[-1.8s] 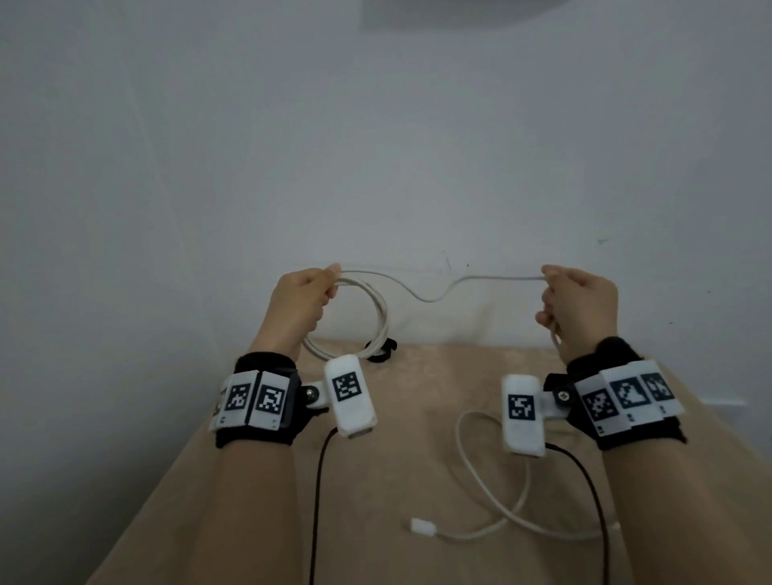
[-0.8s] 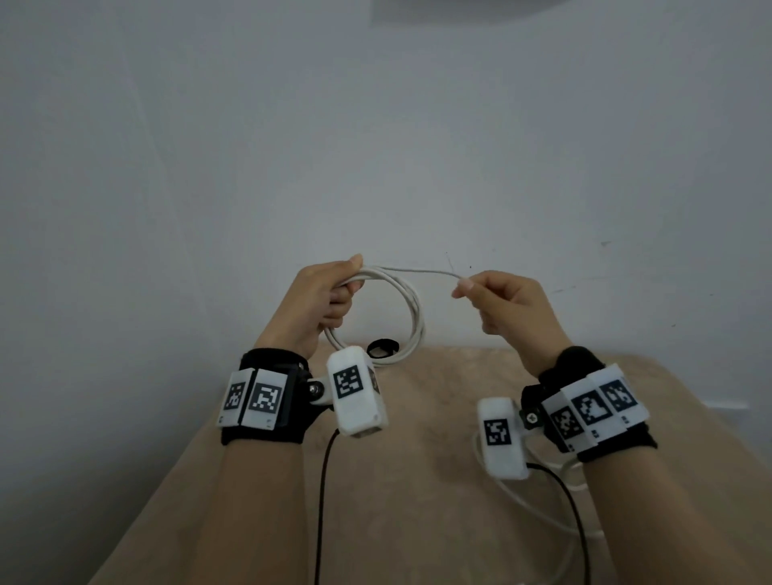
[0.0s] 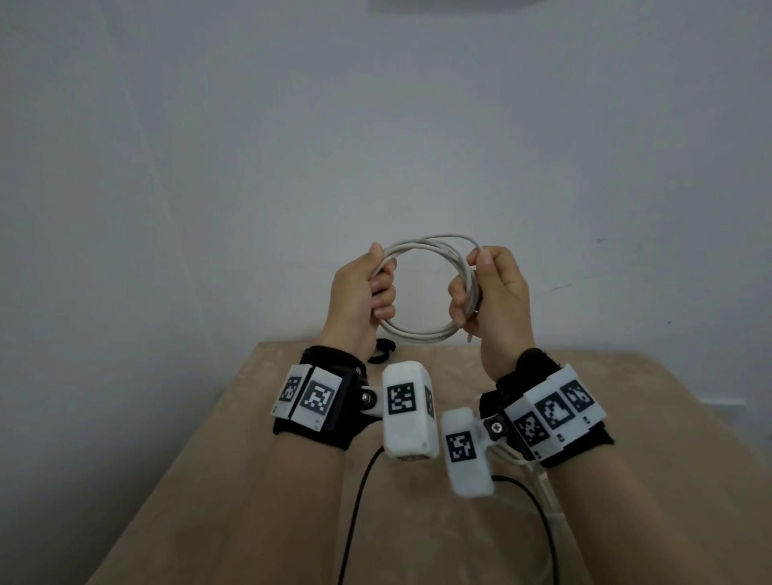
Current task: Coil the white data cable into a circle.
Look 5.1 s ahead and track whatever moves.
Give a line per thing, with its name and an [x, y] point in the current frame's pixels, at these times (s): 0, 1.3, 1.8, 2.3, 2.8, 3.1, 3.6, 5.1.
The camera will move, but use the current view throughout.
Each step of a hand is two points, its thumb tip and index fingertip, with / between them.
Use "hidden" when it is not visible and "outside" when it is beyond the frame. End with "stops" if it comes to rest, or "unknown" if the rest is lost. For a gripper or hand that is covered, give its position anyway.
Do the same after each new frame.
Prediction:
white data cable: [464, 280] [468, 351] [458, 319] [429, 299] [424, 300] [398, 301] [371, 285] [431, 276]
left hand: [377, 243]/[390, 270] [435, 282]/[408, 314] [414, 257]/[390, 294] [371, 236]/[354, 278] [368, 242]/[348, 283] [342, 242]/[320, 282] [298, 230]/[287, 274] [346, 223]/[346, 269]
right hand: [483, 254]/[468, 266] [440, 290]/[414, 287] [458, 268]/[436, 270] [476, 273]/[471, 265] [445, 328]/[443, 340] [469, 296]/[474, 301] [501, 318]/[492, 332] [431, 279]/[410, 286]

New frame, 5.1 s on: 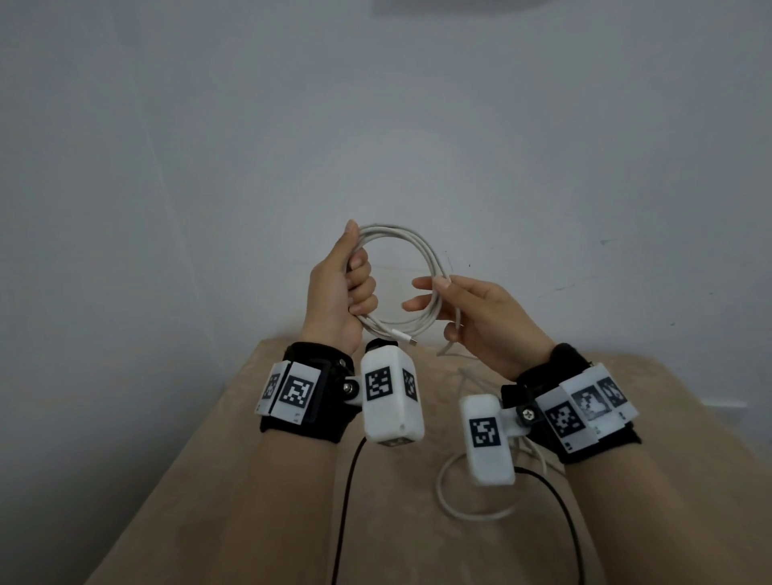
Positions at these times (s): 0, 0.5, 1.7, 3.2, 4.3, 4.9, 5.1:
white data cable: [437, 275] [447, 271] [451, 353] [449, 333] [408, 306] [391, 299] [401, 301]
left hand: [352, 221]/[351, 267] [360, 224]/[363, 268] [431, 289]/[405, 329] [409, 266]/[391, 308] [359, 243]/[334, 281] [333, 238]/[311, 276] [345, 238]/[323, 275]
right hand: [437, 278]/[415, 285] [448, 275]/[436, 293] [426, 319]/[424, 345] [438, 305]/[426, 310] [457, 310]/[456, 318] [556, 310]/[540, 297] [522, 289]/[502, 280]

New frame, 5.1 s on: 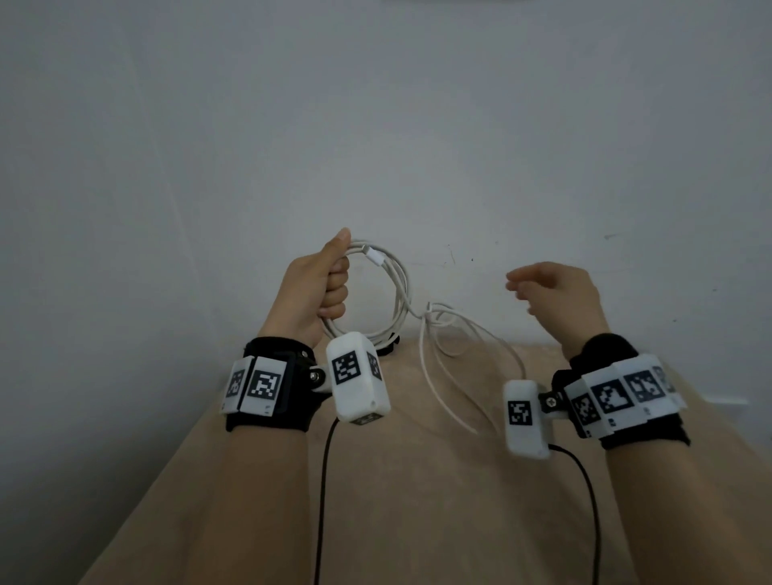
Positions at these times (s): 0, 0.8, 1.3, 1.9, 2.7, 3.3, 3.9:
white data cable: [404, 294] [393, 290] [399, 291] [432, 286] [462, 305] [470, 345] [424, 300]
left hand: [348, 230]/[326, 267] [334, 227]/[314, 265] [341, 227]/[320, 266] [381, 228]/[358, 266] [402, 260]/[384, 270] [411, 288]/[413, 313] [370, 236]/[348, 278]
right hand: [525, 283]/[505, 274] [466, 263]/[466, 272] [558, 297]/[521, 271] [401, 293]/[434, 237] [433, 271]/[429, 276] [421, 297]/[414, 305] [449, 326]/[448, 317]

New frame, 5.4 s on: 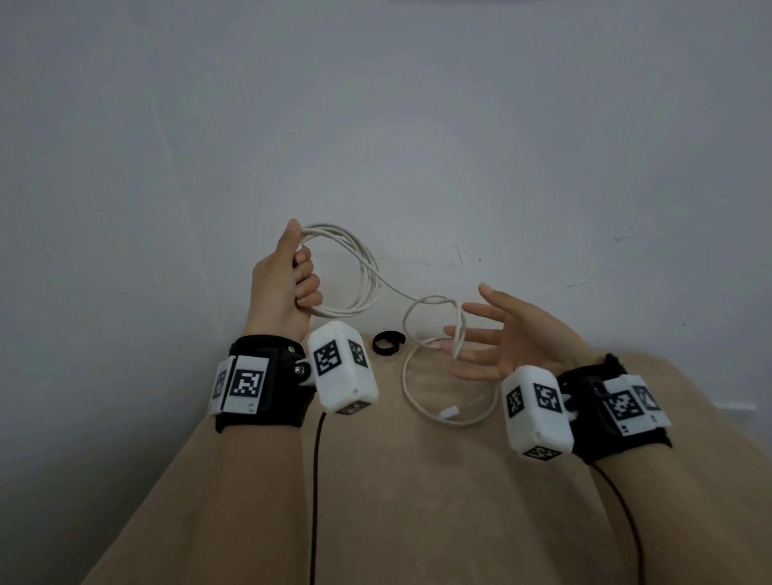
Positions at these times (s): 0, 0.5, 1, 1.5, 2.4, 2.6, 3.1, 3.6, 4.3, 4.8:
white data cable: [372, 273] [376, 274] [367, 274] [365, 271] [365, 278] [357, 271] [350, 259] [391, 272] [454, 293] [458, 266]
left hand: [296, 218]/[297, 259] [305, 218]/[304, 259] [296, 219]/[296, 260] [286, 219]/[289, 257] [294, 226]/[295, 263] [283, 218]/[286, 257] [267, 209]/[271, 250] [330, 212]/[321, 252] [396, 226]/[372, 269] [375, 210]/[363, 257]
right hand: [476, 288]/[456, 310] [452, 318]/[447, 334] [483, 336]/[477, 334] [505, 305]/[488, 308] [489, 271]/[484, 301] [459, 330]/[473, 356] [527, 331]/[491, 316] [491, 314]/[494, 317] [478, 263]/[473, 281] [451, 266]/[439, 284]

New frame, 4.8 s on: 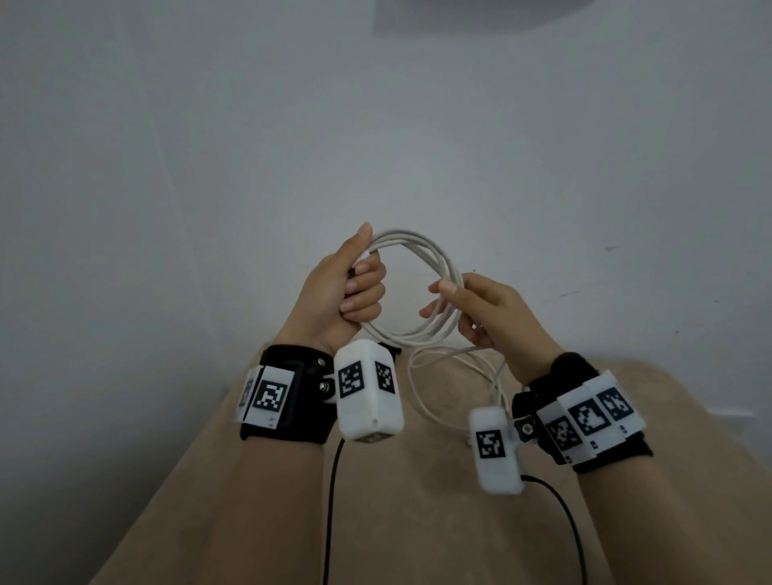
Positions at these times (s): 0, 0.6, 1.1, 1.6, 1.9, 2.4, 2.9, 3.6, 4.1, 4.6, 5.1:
white data cable: [451, 277] [476, 304] [470, 316] [460, 346] [456, 329] [416, 288] [418, 284] [420, 278] [433, 276] [468, 270] [465, 321]
left hand: [368, 223]/[357, 270] [386, 238]/[376, 281] [386, 258]/[395, 288] [448, 295]/[418, 333] [429, 272]/[399, 304] [360, 233]/[337, 269] [359, 228]/[338, 268] [352, 220]/[335, 264] [358, 221]/[344, 264] [384, 215]/[374, 262] [429, 277]/[410, 315]
right hand: [444, 277]/[433, 294] [459, 279]/[470, 296] [456, 284]/[449, 296] [429, 304]/[422, 317] [432, 302]/[433, 290] [477, 316]/[472, 314] [479, 308]/[464, 311] [463, 314]/[466, 327] [453, 273]/[451, 268] [425, 293]/[441, 301] [438, 302]/[478, 329]

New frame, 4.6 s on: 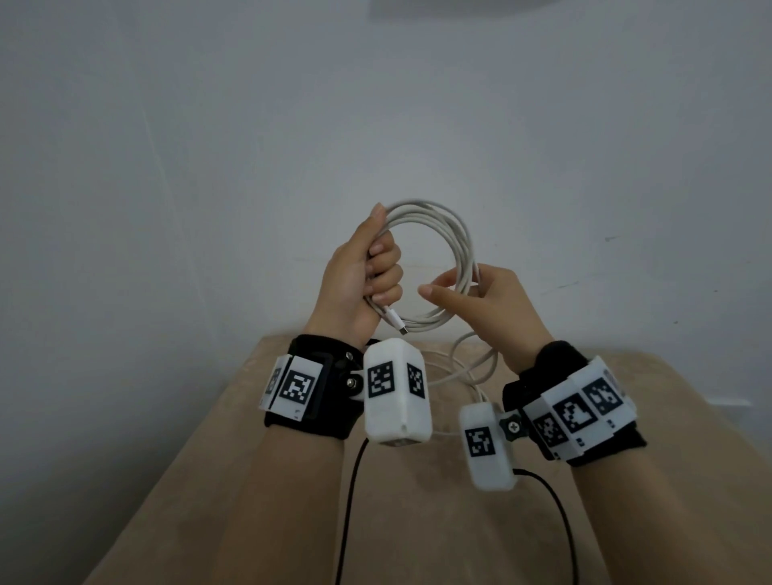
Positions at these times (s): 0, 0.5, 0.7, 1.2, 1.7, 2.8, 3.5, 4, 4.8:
white data cable: [466, 261] [463, 312] [459, 326] [447, 292] [409, 273] [418, 272] [443, 266] [463, 301] [463, 311]
left hand: [380, 205]/[370, 253] [426, 268]/[408, 306] [444, 281]/[413, 320] [402, 233]/[366, 269] [340, 212]/[334, 258] [355, 216]/[335, 255] [354, 213]/[341, 265] [388, 239]/[378, 286] [402, 239]/[371, 279]
right hand: [422, 284]/[439, 292] [435, 293]/[476, 320] [426, 298]/[451, 315] [439, 315]/[454, 295] [498, 308]/[476, 302] [420, 287]/[426, 271] [457, 255]/[433, 272] [456, 268]/[446, 290] [441, 278]/[443, 298]

